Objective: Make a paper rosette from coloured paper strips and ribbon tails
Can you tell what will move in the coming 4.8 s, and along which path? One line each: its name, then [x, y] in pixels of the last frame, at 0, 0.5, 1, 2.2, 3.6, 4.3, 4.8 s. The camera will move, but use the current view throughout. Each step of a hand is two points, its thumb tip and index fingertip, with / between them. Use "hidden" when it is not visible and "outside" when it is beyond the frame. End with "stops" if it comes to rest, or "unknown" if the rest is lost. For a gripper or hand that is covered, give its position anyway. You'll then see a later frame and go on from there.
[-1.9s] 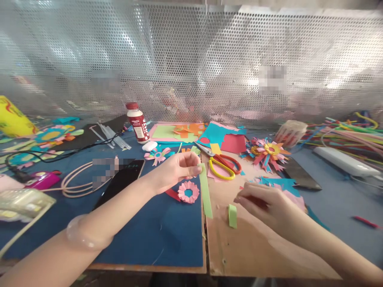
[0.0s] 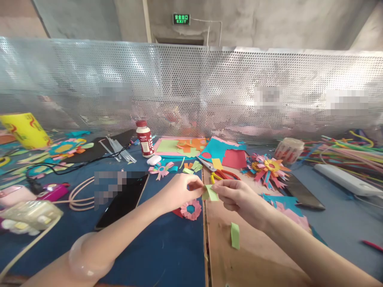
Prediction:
light green paper strip: [211, 193] [207, 192] [206, 191] [207, 189] [216, 181] [216, 183] [216, 185]
left hand: [206, 191]/[205, 194] [204, 190]/[206, 190] [201, 190]/[206, 192] [205, 192]/[204, 196] [208, 254]/[213, 250] [211, 234]/[206, 239] [195, 275]/[209, 252]
right hand: [213, 187]/[218, 194] [209, 189]/[211, 194] [208, 187]/[213, 195] [217, 207]/[206, 201] [222, 184]/[221, 184] [220, 187]/[218, 187] [220, 190]/[218, 190]

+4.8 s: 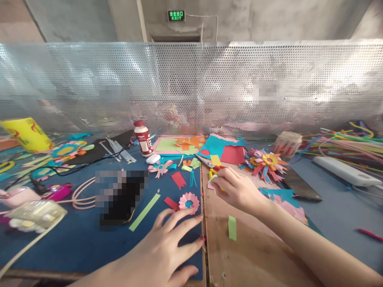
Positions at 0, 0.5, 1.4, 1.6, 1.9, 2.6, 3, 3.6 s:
light green paper strip: [212, 180] [212, 180] [211, 182] [211, 182] [210, 182] [211, 183] [212, 182] [211, 196]
left hand: [192, 265]/[205, 244] [192, 269]/[209, 257] [196, 267]/[206, 245] [197, 267]/[206, 249] [197, 257]/[208, 242] [206, 235]/[198, 241] [186, 224]/[185, 236] [211, 200]/[218, 191]
right hand: [216, 185]/[214, 185] [217, 185]/[215, 185] [217, 187]/[214, 188] [217, 188]/[213, 189] [216, 188]/[213, 189] [217, 189]/[213, 191] [217, 188]/[213, 189] [221, 202]/[216, 202]

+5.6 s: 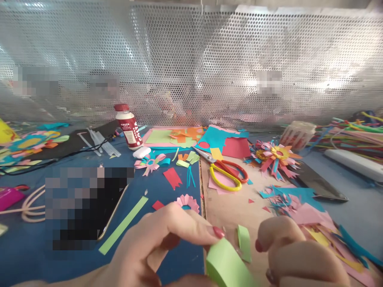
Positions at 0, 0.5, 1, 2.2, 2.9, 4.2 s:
light green paper strip: hidden hidden [223, 234] [215, 182] hidden hidden

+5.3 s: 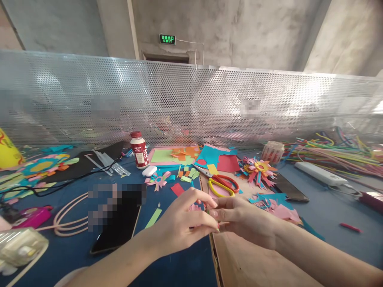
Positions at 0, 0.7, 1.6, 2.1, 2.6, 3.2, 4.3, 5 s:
light green paper loop: hidden [210, 217] [211, 220] [207, 201] [204, 180] hidden hidden hidden
light green paper strip: [153, 218] [153, 218] [153, 218] [153, 218] [153, 218] [153, 218] [153, 218] [149, 231]
left hand: [212, 224]/[218, 229] [208, 237]/[211, 246] [212, 248]/[208, 255] unknown
right hand: [211, 216]/[206, 216] [211, 224]/[206, 211] [213, 215]/[209, 214] [226, 238]/[208, 219] [216, 226]/[206, 230] [218, 232]/[208, 238] [219, 239]/[208, 243] [217, 234]/[209, 239]

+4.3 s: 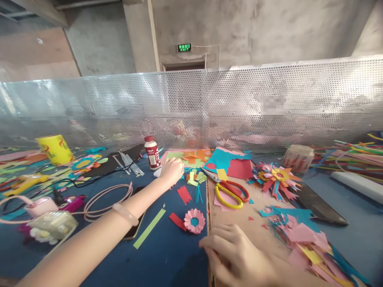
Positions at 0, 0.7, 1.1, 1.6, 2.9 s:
light green paper strip: [150, 228] [146, 229] [158, 231] [167, 251] [159, 194]
left hand: [186, 171]/[185, 166] [159, 224]/[162, 211] [174, 218]/[167, 209] [180, 220]/[183, 228] [164, 191]/[172, 186]
right hand: [211, 250]/[200, 252] [211, 244]/[202, 248] [195, 232]/[189, 224] [173, 227]/[174, 242] [172, 190]/[171, 202]

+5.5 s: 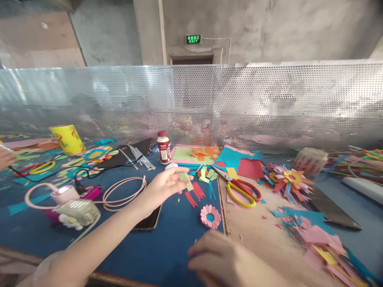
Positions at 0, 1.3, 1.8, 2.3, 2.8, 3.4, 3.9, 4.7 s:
light green paper strip: [186, 181] [179, 172] [178, 173] [177, 174] [179, 176] [180, 176] [180, 177] [188, 190]
pink and blue paper rosette: [210, 217] [210, 217] [210, 217] [210, 217] [210, 217] [210, 217] [210, 217] [213, 201]
thin blue paper strip: [210, 191] hidden [181, 242] [178, 245] stops
thin blue paper strip: [214, 191] hidden [180, 229] [183, 225] [195, 251] [198, 241] [188, 236] [188, 236]
left hand: [190, 181]/[190, 171] [184, 171]/[184, 168] [182, 171]/[182, 169] [183, 173]/[184, 172] [185, 177]/[186, 175] [186, 179]/[187, 177] [186, 179]/[187, 177] [192, 192]/[196, 186]
right hand: [204, 247]/[192, 247] [224, 195]/[219, 198] [184, 237]/[186, 240] [181, 225]/[187, 231] [189, 238]/[184, 239] [192, 230]/[187, 243] [208, 209]/[205, 200] [214, 191]/[216, 193]

